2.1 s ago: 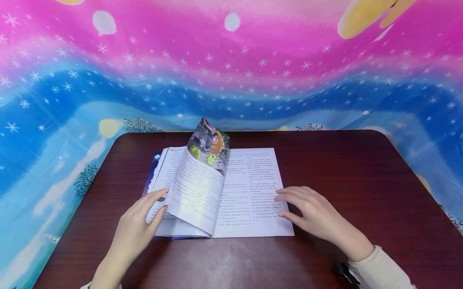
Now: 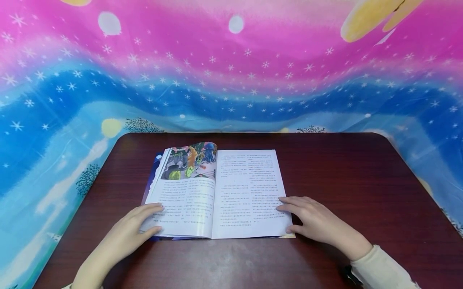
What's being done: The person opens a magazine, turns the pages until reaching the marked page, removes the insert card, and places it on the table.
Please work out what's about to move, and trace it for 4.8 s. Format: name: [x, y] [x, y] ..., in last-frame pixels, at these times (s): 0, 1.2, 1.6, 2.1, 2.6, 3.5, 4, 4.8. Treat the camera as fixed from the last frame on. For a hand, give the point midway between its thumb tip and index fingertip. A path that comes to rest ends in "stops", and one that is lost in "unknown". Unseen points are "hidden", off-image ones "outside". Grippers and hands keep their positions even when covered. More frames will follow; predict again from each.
left hand: [164, 220] [167, 222] [177, 210] [223, 204] [255, 211] [222, 191] [187, 189] [154, 205]
right hand: [285, 222] [278, 205] [272, 199] [263, 196] [260, 197] [262, 191] [275, 201] [286, 214]

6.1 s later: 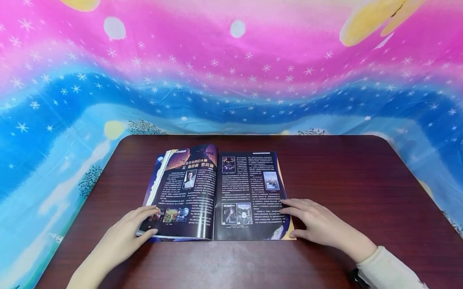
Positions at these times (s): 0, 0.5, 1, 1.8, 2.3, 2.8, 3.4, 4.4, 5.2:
right hand: [288, 225] [286, 223] [284, 217] [282, 206] [280, 200] [274, 195] [269, 191] stops

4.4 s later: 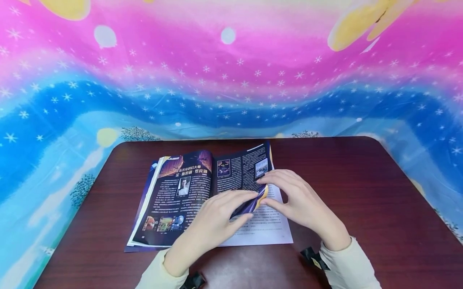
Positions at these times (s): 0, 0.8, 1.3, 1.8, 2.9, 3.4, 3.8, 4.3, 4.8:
left hand: [257, 206] [248, 202] [223, 200] [196, 202] [154, 213] [146, 224] [146, 228] [154, 228] [157, 234]
right hand: [263, 194] [263, 192] [268, 195] [276, 204] [285, 217] [287, 221] [286, 223] stops

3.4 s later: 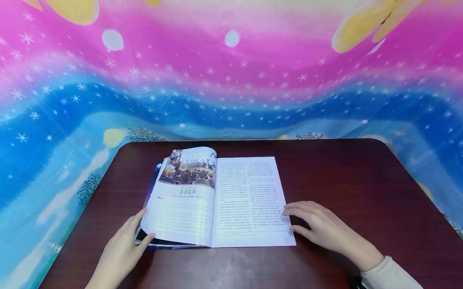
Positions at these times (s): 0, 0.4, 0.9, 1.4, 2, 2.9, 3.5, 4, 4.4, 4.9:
left hand: [150, 223] [150, 227] [158, 228] [160, 233] [160, 233] [160, 232] [177, 218] [211, 208] [238, 209] [243, 203]
right hand: [290, 223] [289, 225] [291, 229] [289, 229] [287, 226] [283, 212] [276, 205] [264, 198] [257, 196] [252, 194]

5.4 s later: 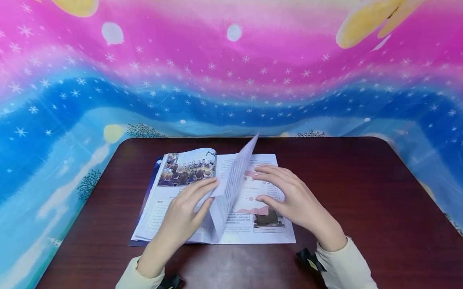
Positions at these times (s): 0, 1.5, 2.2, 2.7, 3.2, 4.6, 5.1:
left hand: [217, 192] [146, 213] [148, 221] [167, 220] stops
right hand: [258, 190] [279, 190] unknown

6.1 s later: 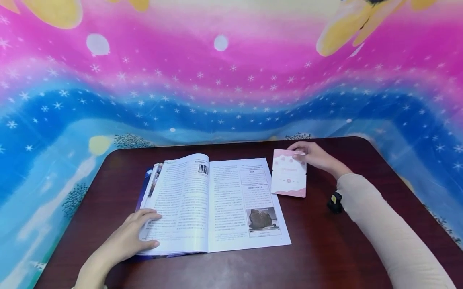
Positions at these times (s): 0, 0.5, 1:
pink and white insert card: [289, 173] [302, 176] [298, 182]
right hand: [293, 154] [306, 158] [302, 165]

